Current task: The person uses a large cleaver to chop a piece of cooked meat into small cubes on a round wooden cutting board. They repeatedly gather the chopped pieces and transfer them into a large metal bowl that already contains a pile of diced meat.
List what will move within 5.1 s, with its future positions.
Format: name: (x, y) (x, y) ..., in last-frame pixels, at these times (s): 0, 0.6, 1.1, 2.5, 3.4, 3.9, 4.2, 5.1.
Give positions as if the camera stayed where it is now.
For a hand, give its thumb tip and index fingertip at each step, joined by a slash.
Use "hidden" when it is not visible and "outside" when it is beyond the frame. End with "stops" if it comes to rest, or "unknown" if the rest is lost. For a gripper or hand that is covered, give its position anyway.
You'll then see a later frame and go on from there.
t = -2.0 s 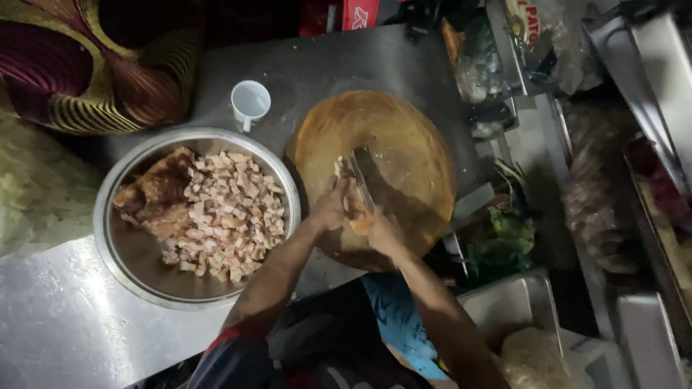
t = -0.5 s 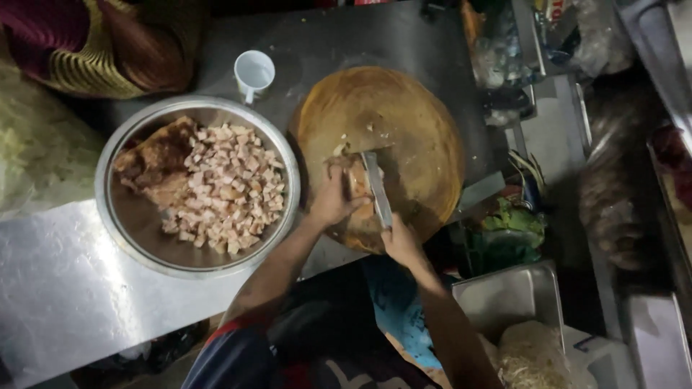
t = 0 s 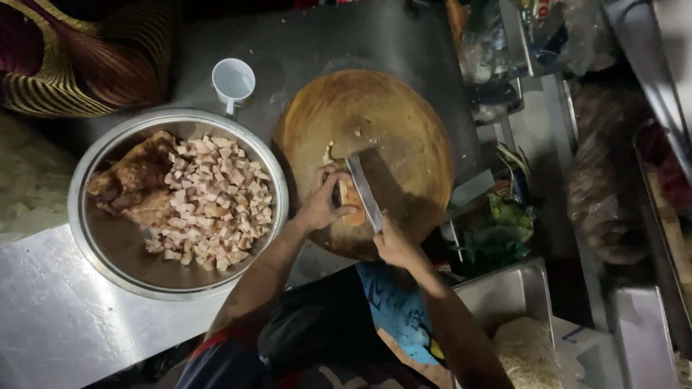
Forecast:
steel cleaver: (364, 192) (366, 203) (363, 213) (370, 212) (361, 197) (357, 191) (353, 182) (356, 189)
brown-skinned cooked meat piece: (349, 198) (341, 187) (348, 191) (352, 209) (344, 199) (359, 194) (371, 189) (403, 202)
right hand: (375, 239)/(380, 218) (371, 246)/(377, 228) (365, 253)/(374, 246) (377, 256)/(382, 237) (366, 240)/(370, 220) (355, 230)/(363, 214) (350, 230)/(357, 207) (351, 241)/(367, 226)

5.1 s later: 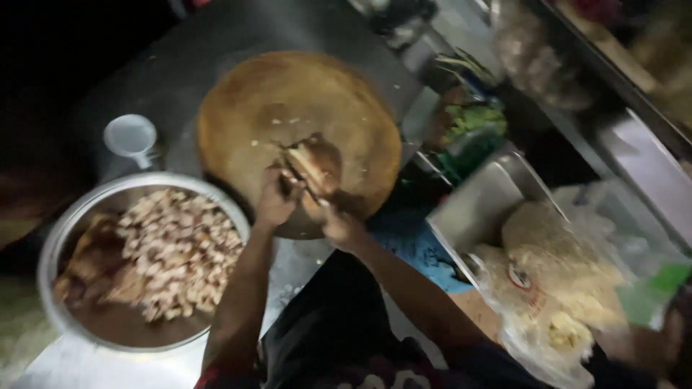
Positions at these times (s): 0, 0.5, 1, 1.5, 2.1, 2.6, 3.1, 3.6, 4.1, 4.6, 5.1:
steel cleaver: (301, 176) (317, 198) (299, 174) (316, 179) (305, 181) (316, 163) (315, 175) (337, 148) (331, 183) (298, 161) (318, 184)
brown-skinned cooked meat piece: (317, 168) (310, 171) (310, 171) (310, 171) (310, 171) (310, 171) (310, 171) (344, 146) (342, 140) stops
pale cooked meat pieces: hidden (288, 195) (295, 196) (296, 188) (295, 191) (300, 192) (299, 195) (303, 200) (302, 198) (300, 200) (295, 195)
pale cooked meat slice: hidden hidden hidden (302, 173) (302, 173) (302, 173) (310, 162) (316, 153) stops
left hand: (301, 184)/(285, 175) (289, 191)/(273, 182) (292, 193)/(278, 188) (289, 192)/(276, 186) (291, 195)/(278, 188) (286, 198)/(278, 194) (288, 195)/(286, 192) (319, 217)/(308, 180) (320, 211)/(308, 193) (317, 205)/(308, 194) (307, 202)/(300, 188)
right hand: (323, 224)/(327, 203) (333, 239)/(334, 215) (321, 215)/(324, 205) (343, 217)/(347, 206) (325, 228)/(335, 224) (331, 226)/(344, 212) (337, 221)/(344, 216) (355, 188)/(364, 185) (356, 221)/(360, 210) (321, 208)/(327, 195) (344, 220)/(350, 216)

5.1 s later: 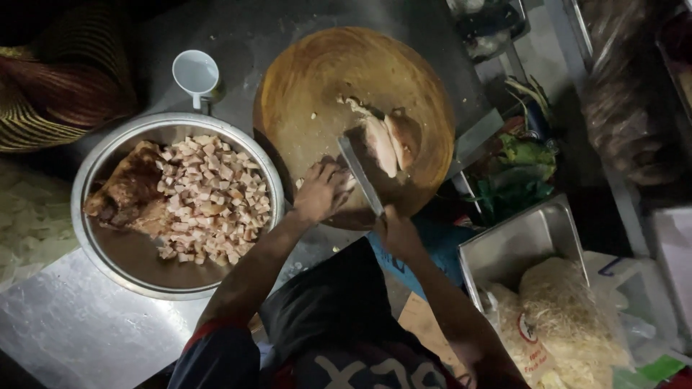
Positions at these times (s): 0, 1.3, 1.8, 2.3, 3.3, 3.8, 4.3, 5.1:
steel cleaver: (360, 175) (327, 149) (360, 169) (333, 142) (329, 149) (350, 190) (328, 163) (329, 149)
pale cooked meat pieces: (337, 182) (344, 178) (349, 180) (352, 177) (356, 176) (360, 178) (359, 177) (362, 172)
left hand: (347, 192)/(343, 175) (333, 190)/(330, 177) (355, 195)/(346, 172) (352, 178)/(343, 165) (338, 194)/(333, 179) (338, 199)/(333, 183) (330, 190)/(321, 176) (340, 192)/(336, 181)
right hand: (375, 219)/(381, 216) (341, 199)/(351, 192) (372, 215)/(381, 211) (349, 193)/(357, 189) (346, 205)/(357, 190) (368, 231)/(378, 223) (347, 213)/(358, 203) (349, 205)/(358, 187)

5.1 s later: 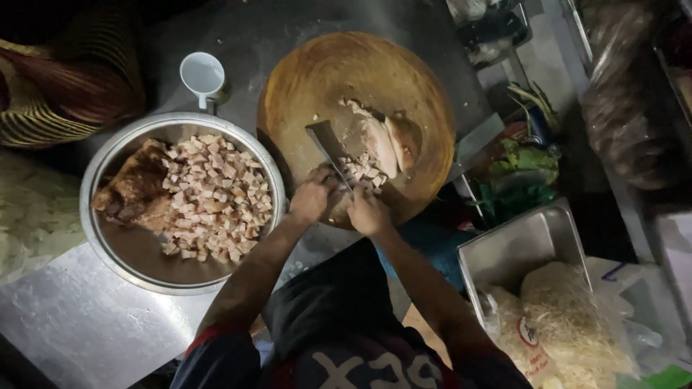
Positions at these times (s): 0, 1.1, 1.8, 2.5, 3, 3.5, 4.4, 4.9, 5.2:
steel cleaver: (329, 151) (367, 192) (369, 212) (325, 194) (339, 198) (366, 206) (292, 239) (390, 201) (417, 210)
pale cooked meat pieces: (361, 173) (345, 177) (366, 185) (310, 178) hidden hidden hidden hidden hidden
left hand: (339, 192)/(336, 182) (329, 171)/(326, 166) (380, 189)/(373, 169) (317, 181)/(307, 172) (177, 208)/(174, 218) (358, 208)/(339, 150) (240, 208)/(243, 202) (368, 161)/(362, 149) (391, 177)/(389, 136)
right hand: (348, 206)/(357, 189) (380, 233)/(383, 228) (356, 246)/(352, 255) (332, 239)/(332, 234) (352, 247)/(349, 242) (377, 251)/(383, 246) (317, 270)/(319, 266) (390, 253)/(391, 253) (406, 258)/(405, 257)

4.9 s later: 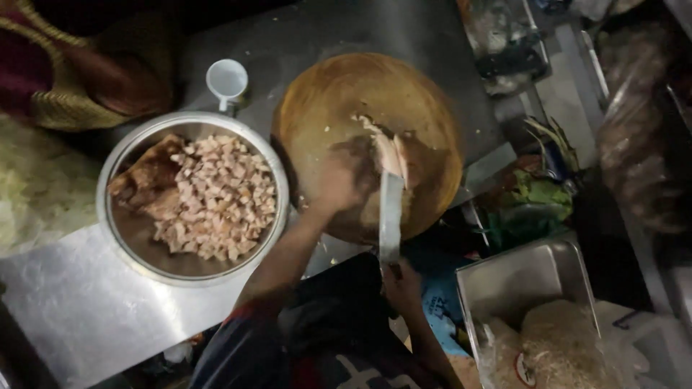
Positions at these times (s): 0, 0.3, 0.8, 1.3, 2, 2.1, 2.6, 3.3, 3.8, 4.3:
steel cleaver: (390, 214) (418, 227) (386, 209) (387, 194) (371, 170) (376, 192) (370, 192) (376, 190) (358, 159) (366, 189)
pale cooked meat slice: (387, 152) (393, 170) (361, 181) (364, 182) (360, 184) stops
left hand: (372, 171)/(367, 160) (395, 191)/(397, 152) (353, 178)/(347, 177) (361, 181)/(350, 169) (358, 180)/(354, 160) (357, 181)/(353, 160) (355, 182)/(352, 164) stops
right hand: (385, 266)/(386, 267) (401, 274)/(401, 274) (374, 253)/(381, 256) (389, 241)/(389, 232) (374, 217)/(374, 207) (382, 232)/(388, 239) (374, 237)/(378, 240) (380, 234)/(384, 240) (359, 204)/(367, 196) (371, 230)/(378, 243)

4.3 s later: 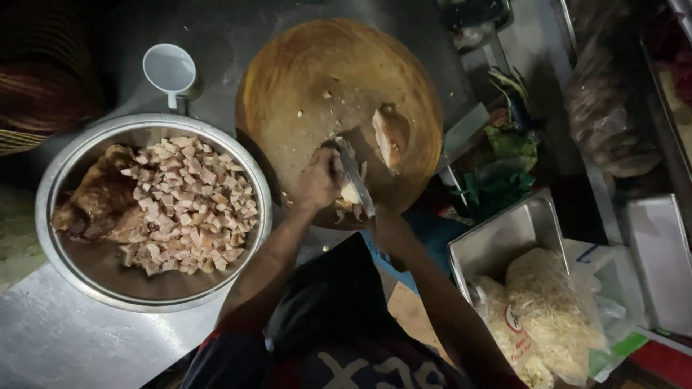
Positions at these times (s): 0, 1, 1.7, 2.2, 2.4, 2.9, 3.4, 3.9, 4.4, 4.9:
steel cleaver: (356, 178) (343, 161) (340, 154) (376, 141) (401, 149) (409, 176) (395, 189) (384, 186) (369, 164) (372, 157)
pale cooked meat slice: (347, 178) (347, 175) (353, 171) (357, 189) (357, 184) (357, 179) (339, 161) (334, 169) (331, 182) (332, 185)
left hand: (340, 171)/(337, 155) (341, 170)/(337, 157) (341, 174)/(334, 159) (351, 190)/(358, 164) (358, 180)/(360, 175) (368, 200)/(381, 180) (335, 167)/(334, 152) (345, 177)/(349, 160) (343, 204)/(340, 175) (329, 204)/(327, 178)
right hand: (366, 220)/(376, 233) (348, 214)/(357, 211) (345, 210)/(353, 202) (377, 193)/(382, 183) (393, 198)/(394, 201) (398, 217)/(398, 213) (387, 235)/(393, 223) (385, 235)/(390, 221) (374, 218)/(382, 206) (372, 211)/(380, 206)

